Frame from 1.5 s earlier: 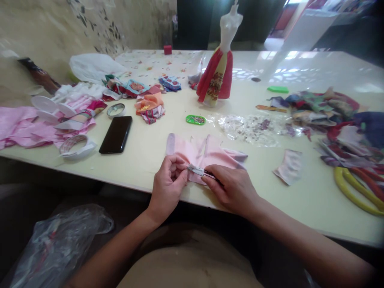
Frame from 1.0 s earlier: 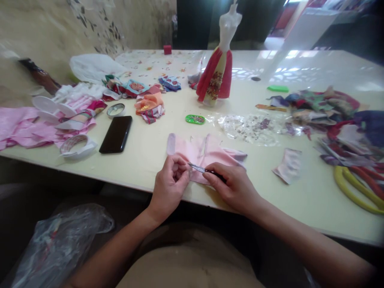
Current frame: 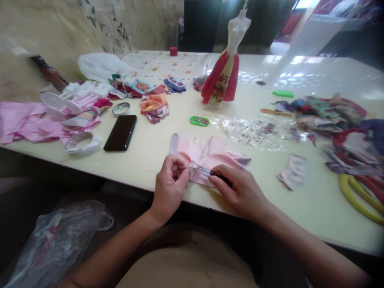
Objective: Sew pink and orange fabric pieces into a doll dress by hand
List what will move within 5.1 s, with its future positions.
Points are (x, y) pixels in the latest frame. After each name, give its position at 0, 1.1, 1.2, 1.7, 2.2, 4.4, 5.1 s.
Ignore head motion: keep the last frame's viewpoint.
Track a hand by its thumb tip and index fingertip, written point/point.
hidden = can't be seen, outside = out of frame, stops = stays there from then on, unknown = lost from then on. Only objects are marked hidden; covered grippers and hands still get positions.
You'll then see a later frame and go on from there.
small thread snips: (210, 173) (209, 173) (209, 173) (208, 175) (208, 175) (248, 139) (242, 137)
pink cut fabric dress piece: (208, 157) (208, 158) (209, 158) (209, 157) (209, 158) (213, 166) (213, 166)
left hand: (189, 169)/(183, 168) (191, 170)/(185, 170) (190, 170)/(185, 169) (191, 172)/(186, 169) (191, 172)/(186, 170) (113, 133)/(106, 120) (133, 129)/(120, 114)
right hand: (211, 177)/(211, 182) (208, 176)/(209, 181) (208, 177)/(208, 180) (207, 179)/(207, 180) (207, 178)/(207, 180) (250, 144)/(246, 143) (245, 143)/(240, 146)

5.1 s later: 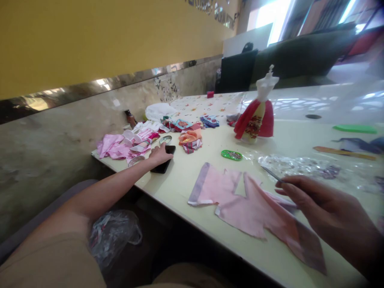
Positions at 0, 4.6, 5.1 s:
left hand: (172, 156)/(165, 144) (228, 162)/(231, 160) (229, 158)/(233, 157)

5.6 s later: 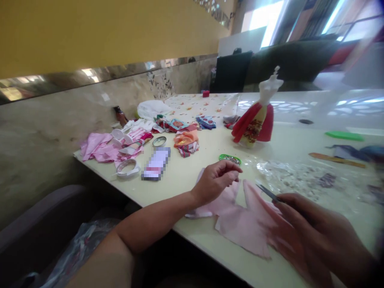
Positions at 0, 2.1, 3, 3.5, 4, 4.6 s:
small thread snips: (274, 198) (372, 254) hidden hidden hidden hidden
left hand: (237, 173)/(240, 172) (177, 227)/(174, 228) outside outside outside outside
right hand: (276, 204)/(271, 205) (330, 259)/(323, 257) unknown

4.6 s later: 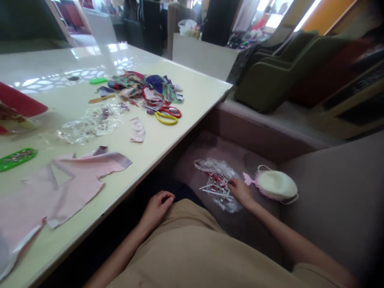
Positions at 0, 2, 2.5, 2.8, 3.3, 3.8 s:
small thread snips: hidden hidden hidden hidden (137, 147) (82, 176)
left hand: (173, 197)/(175, 200) (208, 198)/(212, 194) unknown

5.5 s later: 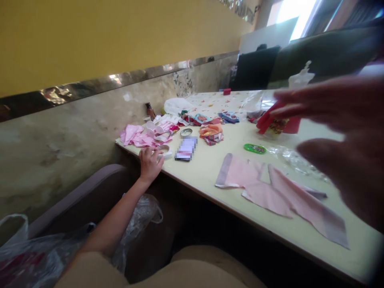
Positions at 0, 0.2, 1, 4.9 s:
small thread snips: outside outside outside (320, 209)
small strip of white tape: hidden hidden (181, 155) (203, 160)
left hand: (162, 157)/(163, 154) (164, 157)/(164, 152) (183, 152)/(183, 152) (197, 164)/(195, 157)

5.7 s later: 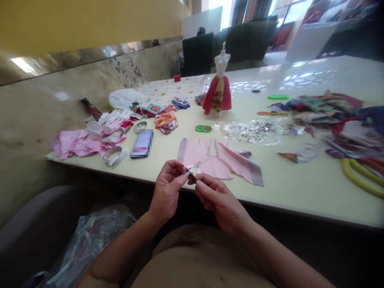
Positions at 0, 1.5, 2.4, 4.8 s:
small thread snips: (192, 178) (211, 185) (245, 176) (234, 173)
small strip of white tape: (187, 171) (204, 181) (234, 177) hidden
left hand: (188, 176)/(182, 168) (201, 185)/(196, 185) (234, 188)/(233, 185) (112, 152)/(106, 151)
right hand: (194, 180)/(191, 185) (211, 187)/(209, 193) (241, 181)/(252, 190) (237, 176)/(235, 172)

